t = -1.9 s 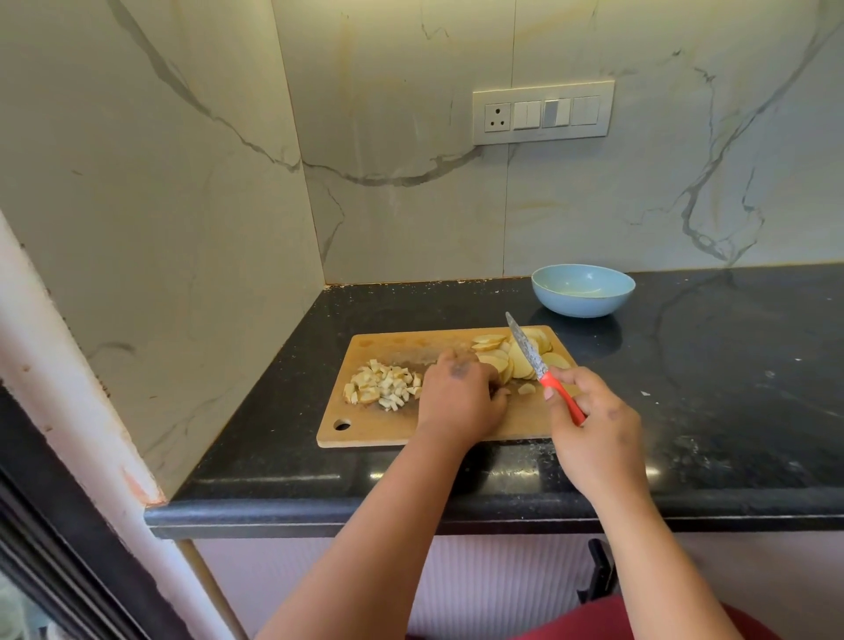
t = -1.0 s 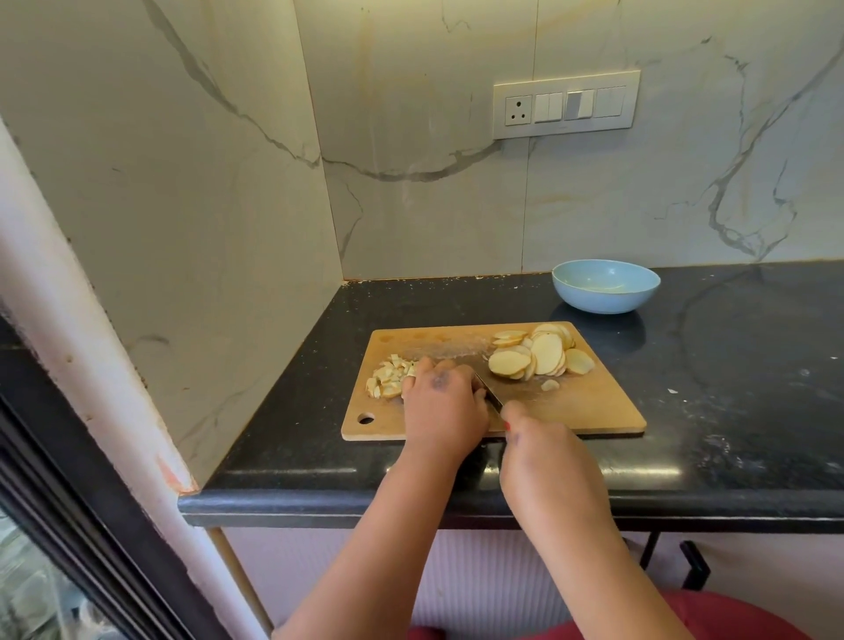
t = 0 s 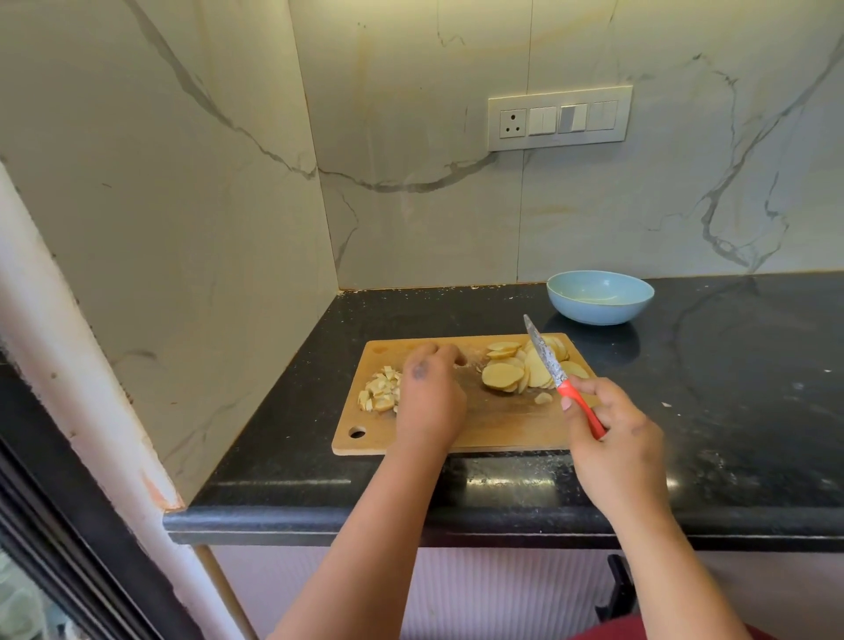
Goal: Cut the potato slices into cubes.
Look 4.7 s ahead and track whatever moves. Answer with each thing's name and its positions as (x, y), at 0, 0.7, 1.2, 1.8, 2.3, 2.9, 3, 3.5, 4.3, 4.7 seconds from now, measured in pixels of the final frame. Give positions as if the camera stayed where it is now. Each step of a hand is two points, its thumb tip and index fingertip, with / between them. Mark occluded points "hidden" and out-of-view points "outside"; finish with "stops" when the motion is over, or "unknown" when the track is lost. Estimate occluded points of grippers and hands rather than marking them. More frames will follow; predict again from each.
red-handled knife: (562, 379) (554, 386) (555, 387) (549, 390) (550, 389) (550, 389) (551, 390) (524, 420) (563, 404) (563, 403)
round potato slice: (501, 375) (502, 374) (477, 380) (493, 379) (508, 388) (515, 384) (500, 381) (482, 401) (476, 371) (483, 392)
left hand: (437, 368)/(456, 353) (508, 375)/(498, 361) (486, 389)/(479, 351) (505, 388)/(487, 375) (499, 390)/(495, 375) (508, 386)/(507, 376) (492, 381)/(492, 368) (490, 400)/(476, 387) (499, 383)/(475, 351) (507, 402)/(484, 370)
right hand: (569, 398)/(561, 387) (560, 405)/(555, 390) (560, 410)/(557, 392) (553, 415)/(548, 397) (555, 415)/(550, 395) (557, 415)/(549, 395) (556, 416)/(548, 396) (533, 441)/(521, 424) (575, 421)/(565, 406) (571, 422)/(563, 406)

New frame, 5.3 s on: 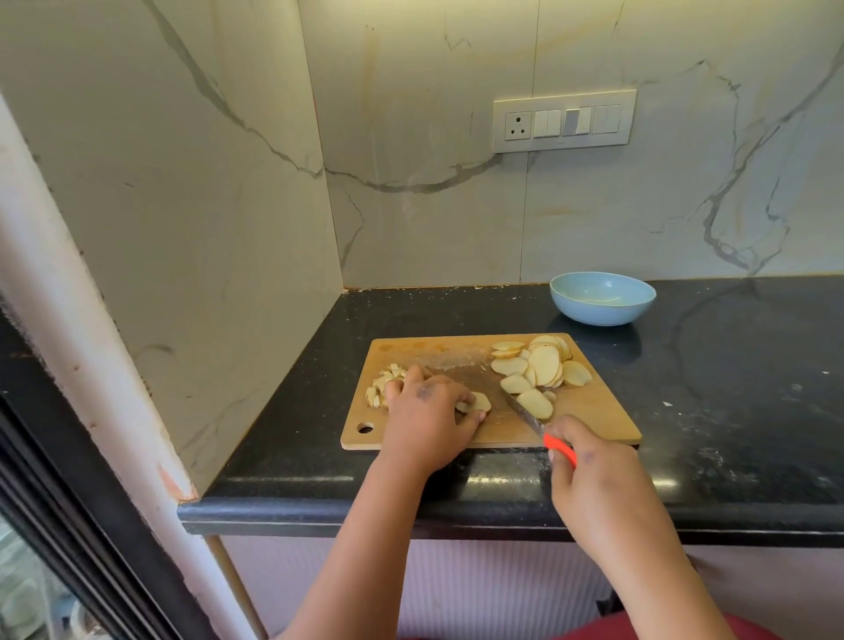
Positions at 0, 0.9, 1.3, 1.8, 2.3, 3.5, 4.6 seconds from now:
red-handled knife: (543, 434) (534, 398) (532, 404) (514, 427) (519, 420) (504, 423) (492, 428)
oval potato slice: (534, 404) (553, 398) stops
left hand: (486, 403)/(473, 390) (454, 382)/(461, 380) (489, 403)/(471, 391) (489, 403)/(481, 394) (494, 408)/(476, 395) (466, 400)/(463, 407) (461, 401)/(459, 403)
right hand: (551, 445)/(538, 436) (540, 421)/(535, 406) (539, 424)/(530, 409) (525, 442)/(513, 432) (525, 438)/(516, 423) (516, 432)/(502, 420) (511, 441)/(492, 432)

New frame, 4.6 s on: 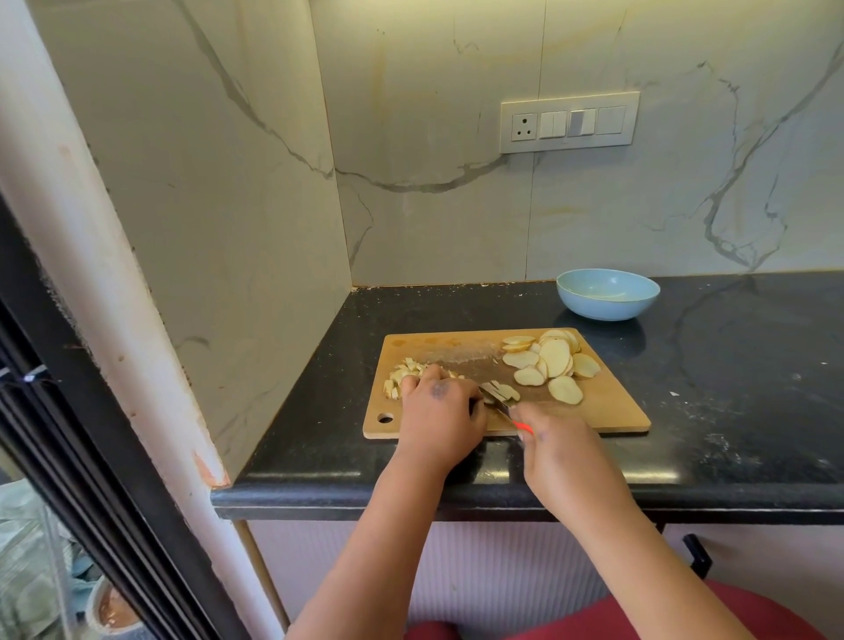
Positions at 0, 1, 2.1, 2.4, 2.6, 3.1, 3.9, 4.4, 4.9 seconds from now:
red-handled knife: (509, 417) (626, 396) (529, 416) (546, 414) (539, 434) (539, 420) (571, 442) (574, 365) (573, 369)
left hand: (478, 392)/(475, 395) (513, 385)/(497, 392) (504, 402)/(500, 403) (508, 406)/(496, 388) (500, 400)/(490, 398) (499, 402)/(484, 378) (488, 396)/(478, 383) (518, 397)/(518, 383) (464, 364)/(466, 368)
right hand: (527, 429)/(509, 421) (636, 415)/(626, 404) (557, 443)/(533, 432) (556, 426)/(542, 410) (553, 448)/(535, 433) (550, 436)/(534, 417) (586, 451)/(579, 451) (581, 380)/(576, 369) (580, 383)/(573, 369)

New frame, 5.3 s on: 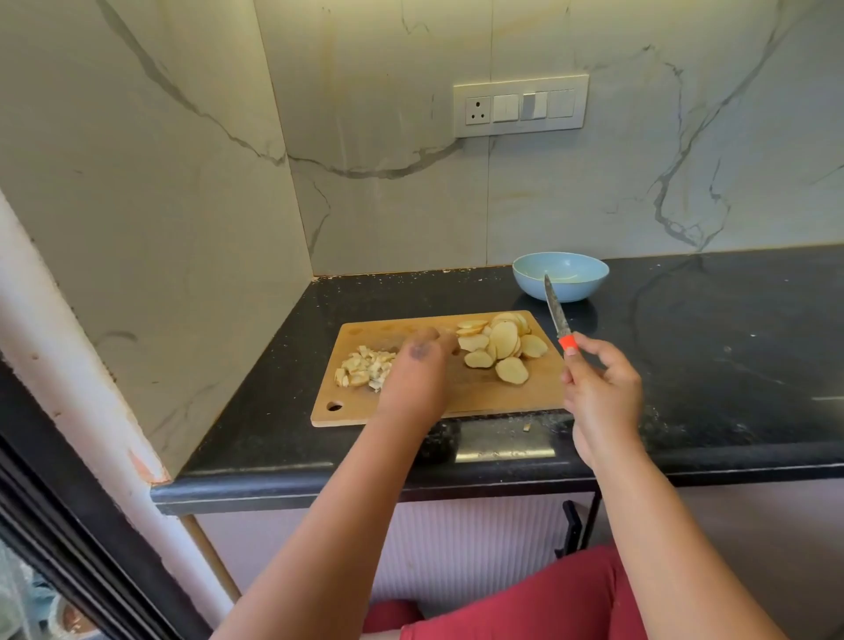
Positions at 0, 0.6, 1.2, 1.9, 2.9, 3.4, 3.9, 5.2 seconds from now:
red-handled knife: (564, 334) (562, 338) (556, 339) (542, 344) (546, 343) (492, 376) (472, 391) (463, 391)
oval potato slice: (512, 371) (512, 371) (512, 371) (512, 371) (513, 370) (447, 380) stops
left hand: (429, 361)/(455, 336) (407, 363)/(422, 332) (530, 421)/(533, 414) (384, 343)/(396, 323) (515, 367)/(505, 348) (456, 365)/(438, 352) (451, 380)/(438, 374) (448, 379)/(439, 376)
right hand: (570, 347)/(569, 334) (563, 348)/(564, 336) (559, 346)/(558, 336) (548, 357)/(542, 344) (552, 353)/(547, 342) (500, 398)/(489, 374) (493, 408)/(476, 407) (481, 408)/(465, 397)

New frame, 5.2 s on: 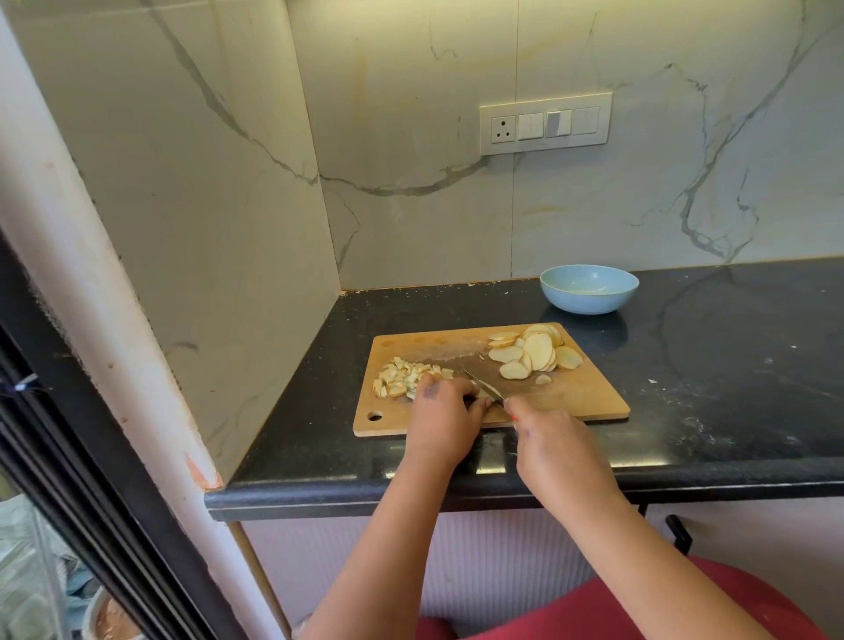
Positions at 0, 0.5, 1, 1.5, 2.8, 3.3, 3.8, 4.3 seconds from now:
red-handled knife: (502, 401) (502, 409) (510, 412) (557, 361) (534, 402) (519, 407) (518, 410) (517, 403)
left hand: (486, 390)/(475, 387) (474, 389)/(474, 385) (480, 392)/(472, 392) (519, 393)/(476, 387) (494, 387)/(489, 375) (493, 386)/(489, 380) (487, 390)/(485, 388) (487, 393)/(482, 390)
right hand: (522, 418)/(505, 407) (512, 421)/(500, 406) (523, 417)/(510, 413) (565, 372)/(556, 361) (542, 414)/(532, 400) (533, 423)/(517, 409) (529, 433)/(518, 418) (525, 421)/(516, 407)

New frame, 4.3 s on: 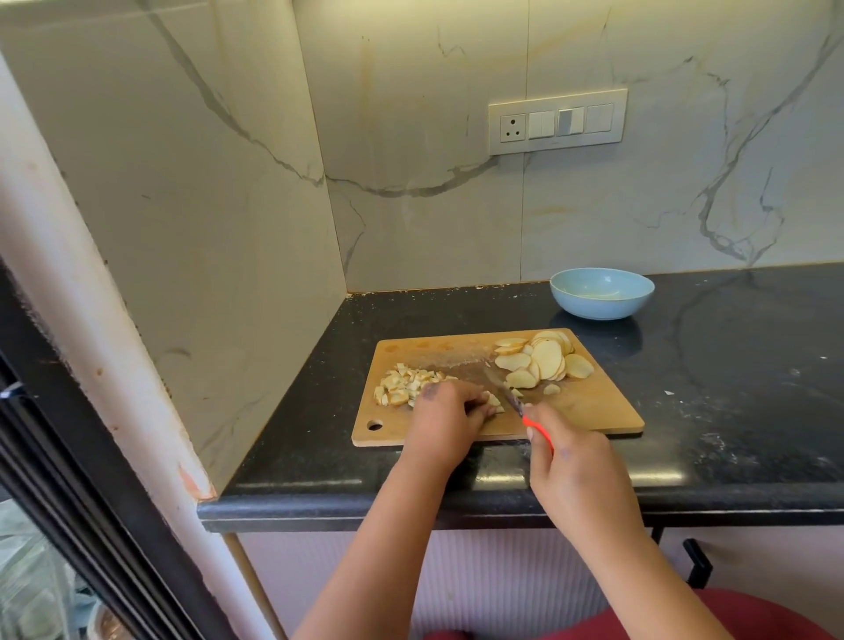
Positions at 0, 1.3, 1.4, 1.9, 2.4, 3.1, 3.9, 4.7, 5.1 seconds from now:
red-handled knife: (522, 414) (500, 419) (521, 434) (554, 364) (571, 353) (566, 359) (579, 356) (571, 352) (573, 351)
oval potato slice: (493, 402) (503, 395) (505, 397) (502, 399) (516, 395) (445, 393) hidden hidden hidden
left hand: (492, 403)/(487, 399) (480, 404)/(480, 404) (480, 402)/(477, 399) (458, 391)/(457, 391) (552, 386)/(503, 371) (453, 349)/(446, 347) (483, 348)/(501, 326) (507, 344)/(511, 323) (503, 338)/(498, 323)
right hand: (531, 434)/(522, 418) (517, 429)/(506, 424) (530, 441)/(520, 441) (564, 372)/(556, 363) (581, 362)/(576, 356) (576, 369)/(569, 358) (581, 368)/(581, 355) (580, 362)/(576, 351) (580, 361)/(575, 350)

